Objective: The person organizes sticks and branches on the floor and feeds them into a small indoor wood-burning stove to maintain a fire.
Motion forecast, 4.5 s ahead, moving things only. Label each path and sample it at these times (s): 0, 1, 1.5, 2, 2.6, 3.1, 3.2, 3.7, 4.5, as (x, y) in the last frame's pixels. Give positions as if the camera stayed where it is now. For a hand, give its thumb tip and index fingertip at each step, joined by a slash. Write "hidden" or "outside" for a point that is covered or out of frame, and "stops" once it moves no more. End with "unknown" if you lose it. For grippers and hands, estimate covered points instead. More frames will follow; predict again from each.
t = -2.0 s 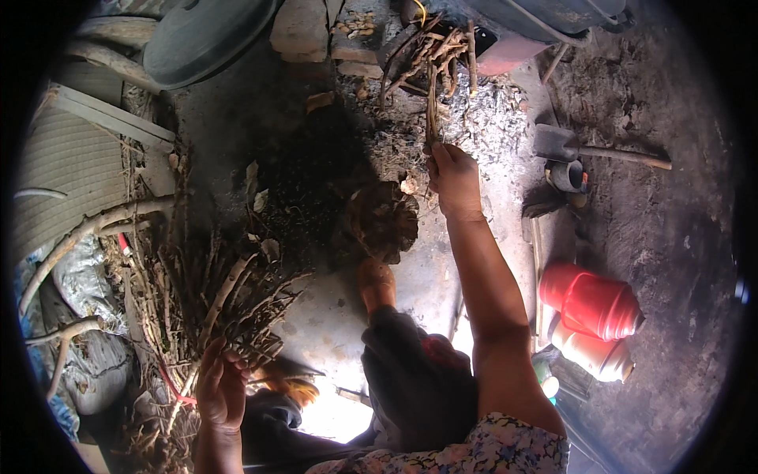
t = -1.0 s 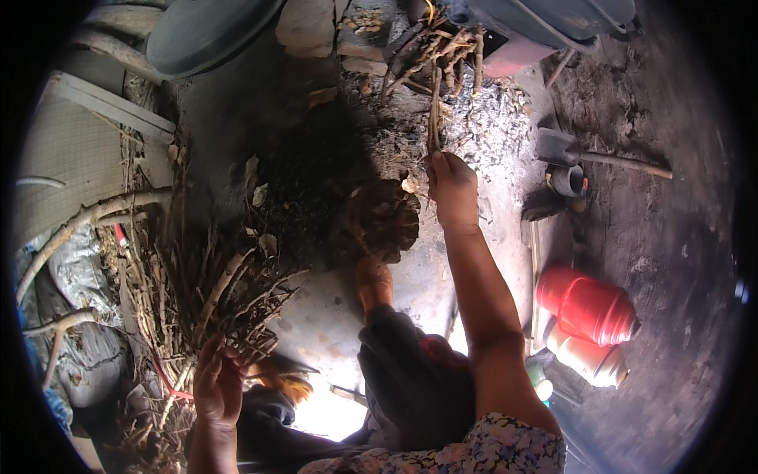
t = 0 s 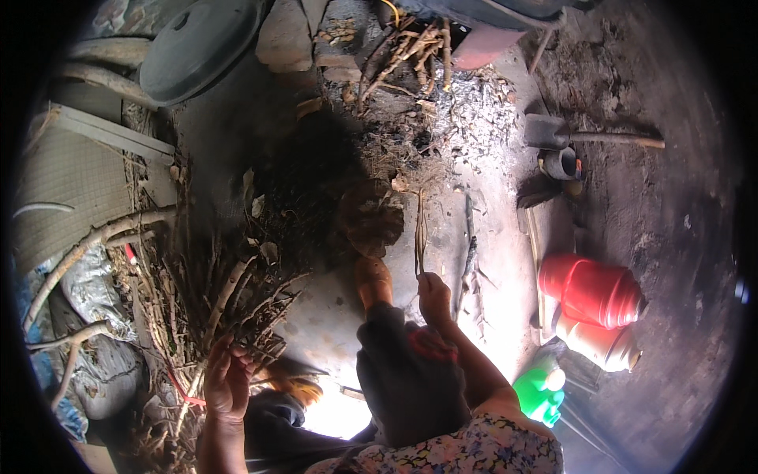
bunch of thin sticks: (420, 237) (450, 112) (441, 92) (446, 98) (446, 52) (444, 56) (445, 52) (439, 44) (438, 52)
right hand: (422, 276)/(421, 277) (453, 153)/(453, 153) (443, 123)/(441, 131) (451, 138)/(444, 144) (445, 63)/(440, 71) (448, 66)/(436, 73) (448, 61)/(439, 68) (448, 49)/(440, 53) (450, 61)/(438, 70)

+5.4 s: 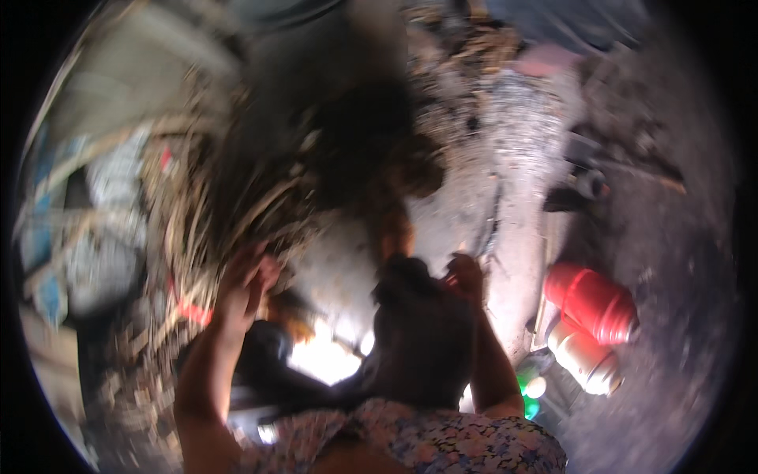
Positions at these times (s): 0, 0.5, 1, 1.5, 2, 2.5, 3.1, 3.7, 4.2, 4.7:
left hand: (258, 258)/(264, 245) (287, 289)/(284, 278) (286, 272)/(286, 274) (291, 266)/(288, 270) (221, 256)/(227, 263) (186, 422)/(182, 415) outside outside outside outside
right hand: (456, 260)/(450, 257) outside (221, 444)/(199, 397) (257, 373)/(237, 344) (224, 376)/(213, 363) (217, 332)/(215, 324) (242, 287)/(244, 282) (269, 249)/(272, 244) (272, 252)/(278, 248) (284, 250)/(294, 245)

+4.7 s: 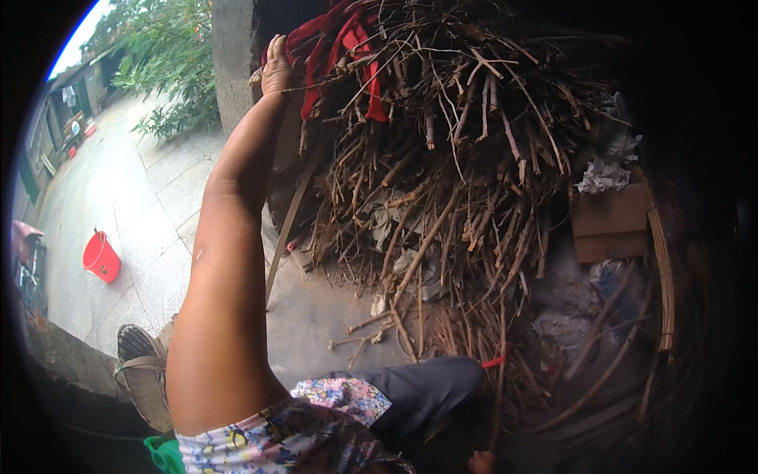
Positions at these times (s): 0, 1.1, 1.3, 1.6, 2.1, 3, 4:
long red cloth strip: (310, 53) (397, 291) (474, 331) (466, 321) (444, 275) (329, 191) (342, 218)
left hand: (298, 59)/(282, 37) (393, 263)/(396, 270) (483, 299)/(489, 299) (476, 284)/(475, 286) (457, 265)/(450, 262) (305, 134)/(296, 133) (331, 161)/(327, 153)
right hand: (476, 450)/(473, 455) (462, 438)/(468, 439) (473, 443)/(478, 444) (476, 454)/(482, 453) (471, 453)/(478, 451) (459, 455)/(463, 453) (452, 450)/(459, 448)

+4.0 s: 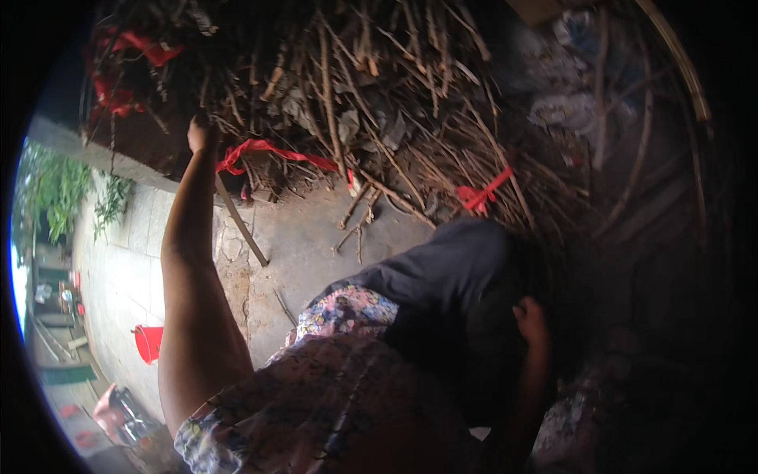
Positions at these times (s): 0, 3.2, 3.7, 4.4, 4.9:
right hand: (512, 309)/(520, 303) (529, 319)/(530, 317) (529, 317)/(529, 315) (531, 325)/(531, 324) (533, 331)/(538, 327)

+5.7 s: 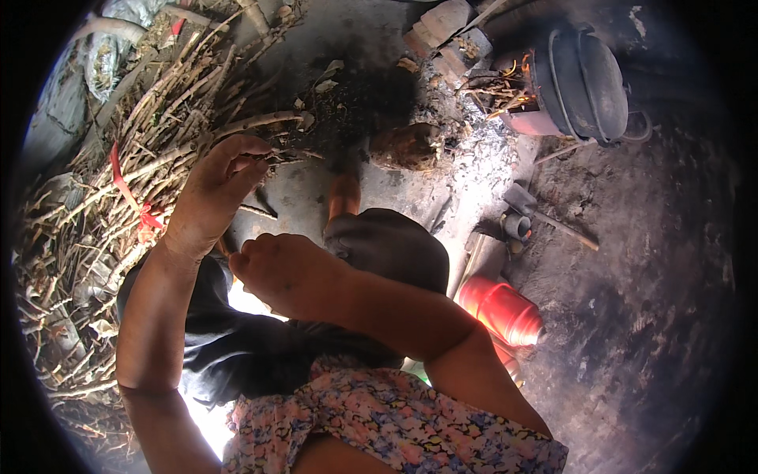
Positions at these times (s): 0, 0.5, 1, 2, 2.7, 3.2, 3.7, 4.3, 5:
left hand: (262, 169)/(266, 150) (262, 169)/(268, 149) (222, 158)/(229, 140) (161, 179)/(167, 165) (173, 188)/(160, 166) (158, 180)/(160, 164) (147, 195)/(149, 192) (202, 185)/(197, 181) (194, 143)/(206, 116)
right hand: (260, 283)/(253, 267) (288, 320)/(279, 297) (255, 247)/(258, 238) (269, 228)/(266, 223) (284, 237)/(282, 219) (284, 242)/(282, 223) (268, 245)/(267, 236) (285, 243)/(280, 236) (262, 162)/(265, 135)

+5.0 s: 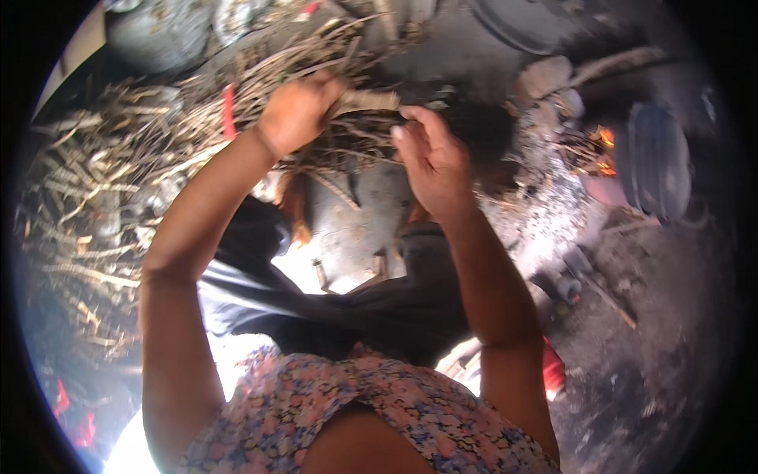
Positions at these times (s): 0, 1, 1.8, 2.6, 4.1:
short wooden stick: (365, 101) (583, 187) (602, 182) hidden hidden
left hand: (327, 104)/(346, 86) (369, 186)/(389, 166) (362, 181)/(378, 164) (303, 112)/(304, 94) (319, 11)/(338, 10)
right hand: (395, 134)/(402, 115) (566, 197)/(560, 198) (596, 183)/(595, 181) (476, 266)/(476, 266) (454, 175)/(459, 156)

